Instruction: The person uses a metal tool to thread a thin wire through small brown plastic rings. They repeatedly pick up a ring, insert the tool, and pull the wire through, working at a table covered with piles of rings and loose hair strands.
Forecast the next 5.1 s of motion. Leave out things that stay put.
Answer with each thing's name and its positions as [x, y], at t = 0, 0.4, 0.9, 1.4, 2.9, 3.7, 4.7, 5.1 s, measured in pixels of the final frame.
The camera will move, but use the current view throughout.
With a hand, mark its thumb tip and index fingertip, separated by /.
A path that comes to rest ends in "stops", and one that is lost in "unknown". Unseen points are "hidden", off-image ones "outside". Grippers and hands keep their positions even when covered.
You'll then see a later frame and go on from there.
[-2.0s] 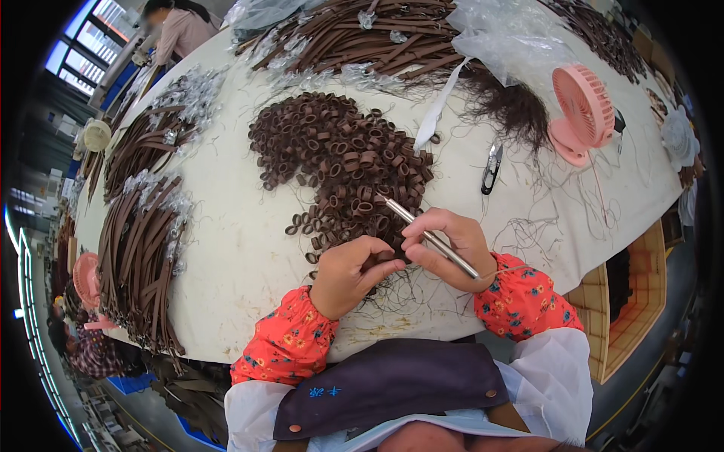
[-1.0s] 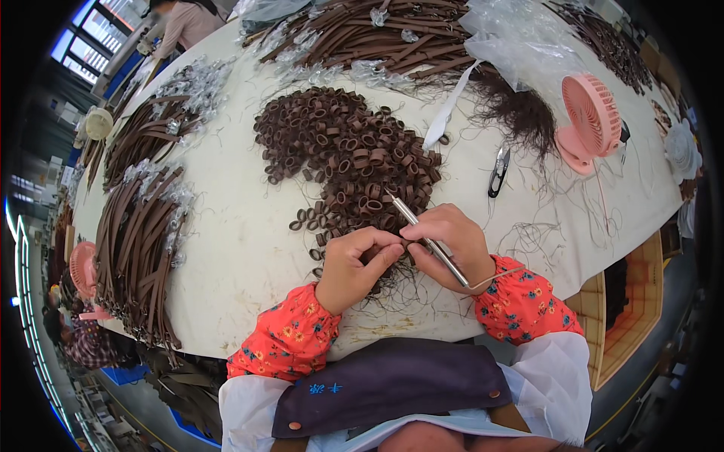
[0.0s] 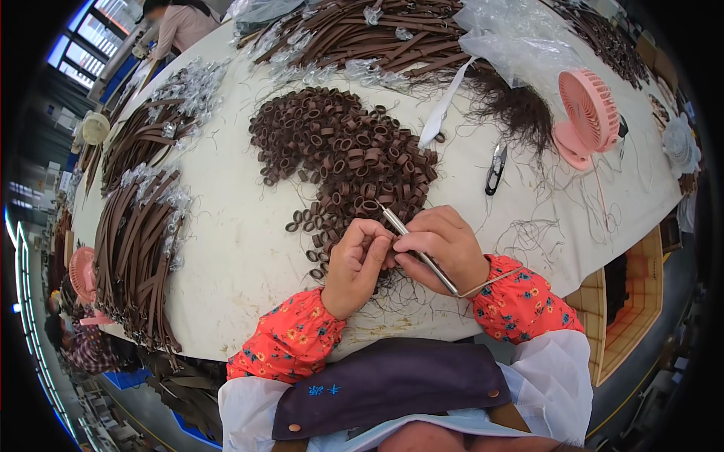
silver pen-shaped metal tool: [420, 251] [421, 255] [460, 223] [455, 225] [451, 222] [435, 238] [461, 221] [461, 228]
right hand: [408, 254]/[405, 244] [406, 253]/[405, 245] [443, 226]/[423, 233] [437, 229]/[418, 238] [434, 224]/[418, 234] [410, 246]/[409, 223] [442, 218]/[429, 207] [441, 227]/[426, 232]

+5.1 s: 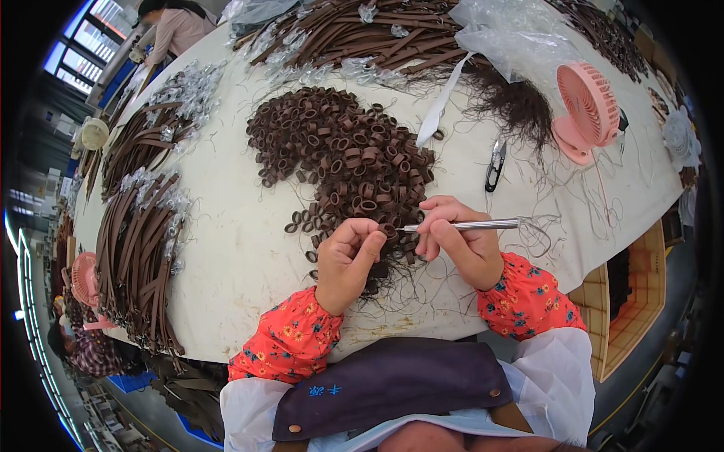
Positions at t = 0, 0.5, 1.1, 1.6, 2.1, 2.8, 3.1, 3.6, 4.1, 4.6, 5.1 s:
silver pen-shaped metal tool: [460, 226] [457, 228] [462, 230] [442, 225] [445, 224] [434, 231] [436, 237] [430, 243] [458, 217] [451, 216] [427, 237]
left hand: [379, 235]/[379, 231] [381, 234]/[381, 232] [379, 234]/[381, 232] [372, 235]/[371, 232] [387, 246]/[393, 237] [392, 249]/[386, 234] [394, 244]/[395, 229] [388, 241]/[390, 236] [377, 237]/[380, 233] [381, 239]/[383, 236] [385, 241]/[387, 233]
right hand: [440, 226]/[425, 231] [434, 232]/[420, 232] [441, 232]/[425, 231] [420, 222]/[415, 206] [423, 219]/[417, 205] [409, 245]/[410, 214] [414, 242]/[412, 221] [411, 247]/[408, 228] [439, 219]/[424, 219] [436, 216]/[420, 230] [407, 252]/[405, 224]

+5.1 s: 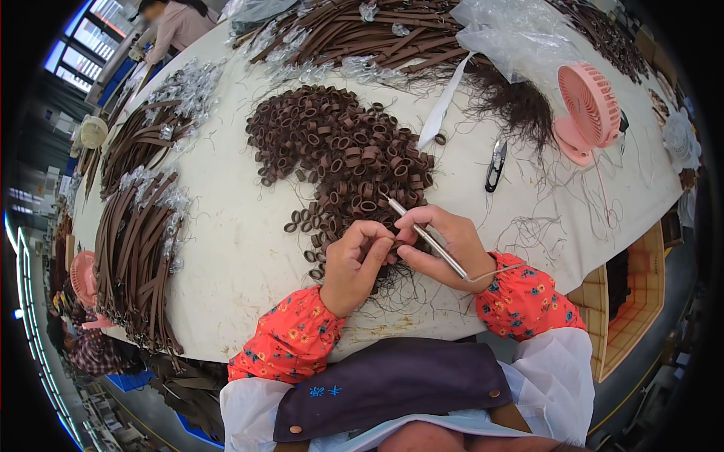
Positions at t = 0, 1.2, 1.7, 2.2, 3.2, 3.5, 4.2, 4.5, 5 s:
silver pen-shaped metal tool: [428, 237] [444, 230] [450, 221] [421, 242] [434, 233] [434, 231] [440, 219] stops
small brown ring: [397, 243] [391, 242] [392, 244] [394, 243] [399, 235] [398, 237] [403, 222] [402, 222] [396, 223]
left hand: [385, 241]/[387, 233] [378, 232]/[381, 230] [379, 234]/[382, 232] [381, 237]/[384, 230] [396, 244]/[396, 237] [395, 246]/[393, 243] [401, 245]/[391, 219] [397, 231]/[401, 225] [392, 228]/[394, 227]
right hand: [407, 252]/[406, 224] [422, 231]/[416, 219] [435, 221]/[419, 231] [404, 250]/[402, 228] [409, 240]/[413, 215] [409, 240]/[413, 216] [415, 230]/[419, 205] [414, 232]/[419, 207] [424, 220]/[420, 202]

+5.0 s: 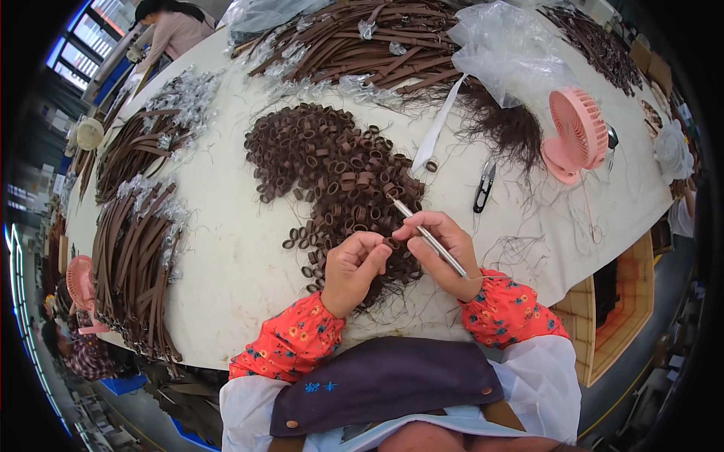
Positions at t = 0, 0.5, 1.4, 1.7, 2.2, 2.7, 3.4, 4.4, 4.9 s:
silver pen-shaped metal tool: [430, 237] [450, 238] [458, 243] [461, 227] [460, 224] [425, 253] [425, 260] [452, 237] [447, 240]
left hand: [385, 247]/[386, 246] [380, 246]/[383, 245] [379, 246]/[384, 241] [354, 238]/[359, 222] [388, 271]/[390, 262] [395, 265]/[390, 254] [389, 262]/[393, 253] [375, 254]/[379, 251] [376, 255]/[379, 253]
right hand: [415, 241]/[412, 225] [438, 237]/[421, 240] [441, 242]/[428, 243] [448, 222]/[432, 222] [445, 222]/[429, 218] [406, 264]/[404, 248] [409, 259]/[407, 251] [441, 238]/[421, 244] [433, 242]/[415, 250]

